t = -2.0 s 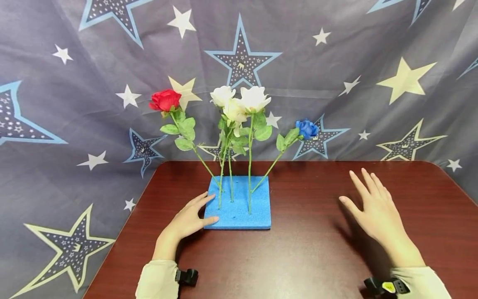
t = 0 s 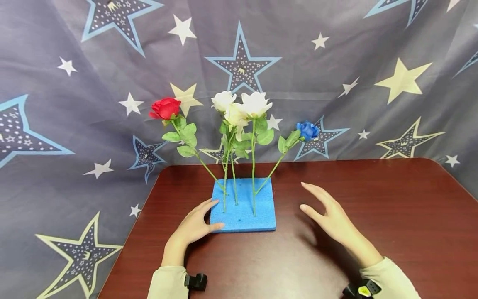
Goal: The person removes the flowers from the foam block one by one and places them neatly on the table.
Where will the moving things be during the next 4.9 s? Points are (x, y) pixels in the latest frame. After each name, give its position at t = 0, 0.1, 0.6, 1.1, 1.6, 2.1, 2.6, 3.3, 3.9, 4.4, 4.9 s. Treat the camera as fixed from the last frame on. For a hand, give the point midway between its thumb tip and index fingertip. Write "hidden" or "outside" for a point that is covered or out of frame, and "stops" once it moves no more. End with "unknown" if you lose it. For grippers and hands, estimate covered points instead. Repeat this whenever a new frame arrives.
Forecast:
white rose: (253, 143) (253, 143) (253, 143) (253, 143) (253, 143) (254, 143) (256, 143) (263, 142) (272, 139) (271, 135) (273, 139)
right hand: (296, 194) (291, 195) (278, 194) (260, 194) (250, 196) (248, 199) (248, 199) (250, 197) (252, 194) (256, 191) (263, 195)

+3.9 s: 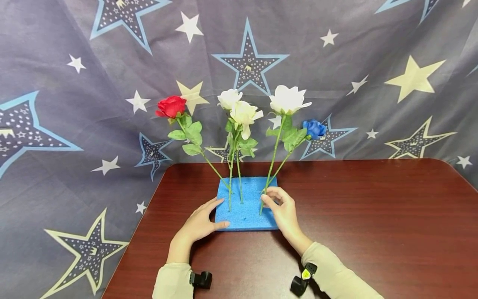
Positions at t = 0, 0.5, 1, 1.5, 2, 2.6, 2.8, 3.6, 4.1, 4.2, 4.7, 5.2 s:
white rose: (279, 138) (278, 134) (279, 138) (291, 149) (312, 158) (323, 176) (323, 182) (325, 198) (318, 201) (317, 200) (313, 197) (312, 198)
right hand: (258, 193) (262, 190) (268, 194) (278, 208) (289, 219) (310, 235) (314, 238) (323, 241) (321, 234) (320, 233) (316, 231) (314, 231)

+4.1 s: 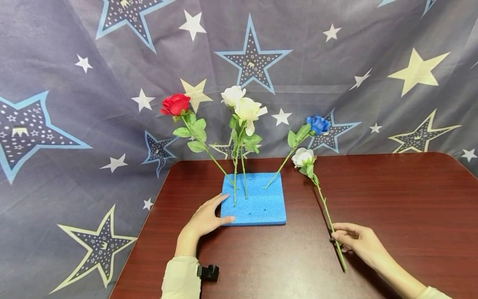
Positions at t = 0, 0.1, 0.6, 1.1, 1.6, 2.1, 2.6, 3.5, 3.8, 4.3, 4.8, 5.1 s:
right hand: (325, 229) (324, 228) (320, 225) (318, 226) (318, 224) (311, 216) (298, 210) (279, 197) (275, 193) (271, 184) (271, 180) (272, 179)

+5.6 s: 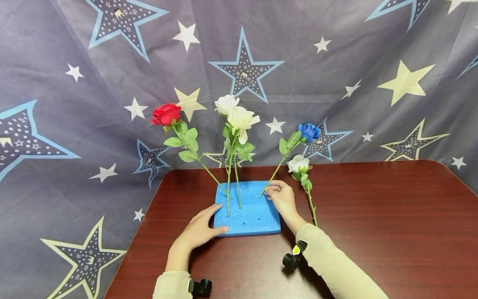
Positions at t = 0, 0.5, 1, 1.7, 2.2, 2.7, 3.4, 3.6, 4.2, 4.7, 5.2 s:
blue rose: (288, 154) (289, 155) (293, 156) (294, 157) (297, 158) (298, 158) (295, 158) (293, 159) (292, 160) (289, 166) (294, 172)
right hand: (263, 186) (261, 187) (262, 187) (263, 187) (264, 186) (265, 185) (262, 188) (262, 189) (264, 196) (270, 207) (284, 211)

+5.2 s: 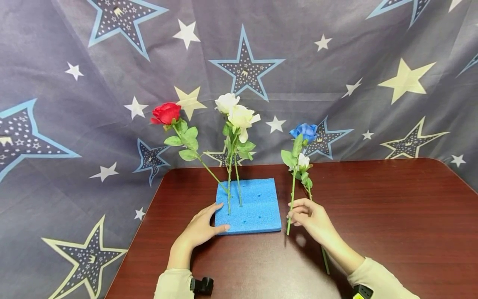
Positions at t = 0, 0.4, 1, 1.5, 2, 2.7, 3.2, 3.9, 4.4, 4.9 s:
blue rose: (295, 170) (305, 172) (325, 174) (334, 182) (333, 189) (328, 190) stops
right hand: (285, 210) (297, 210) (322, 209) (336, 213) (340, 217) (338, 219) (337, 218) (322, 208) (302, 204) (280, 202)

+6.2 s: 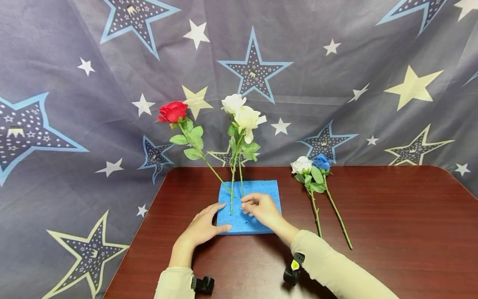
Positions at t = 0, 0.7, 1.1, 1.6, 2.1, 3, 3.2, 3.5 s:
cream rose: (236, 155) (236, 155) (236, 155) (237, 155) (241, 155) (245, 153) stops
right hand: (237, 202) (228, 201) (227, 201) (226, 201) (227, 200) (228, 197) stops

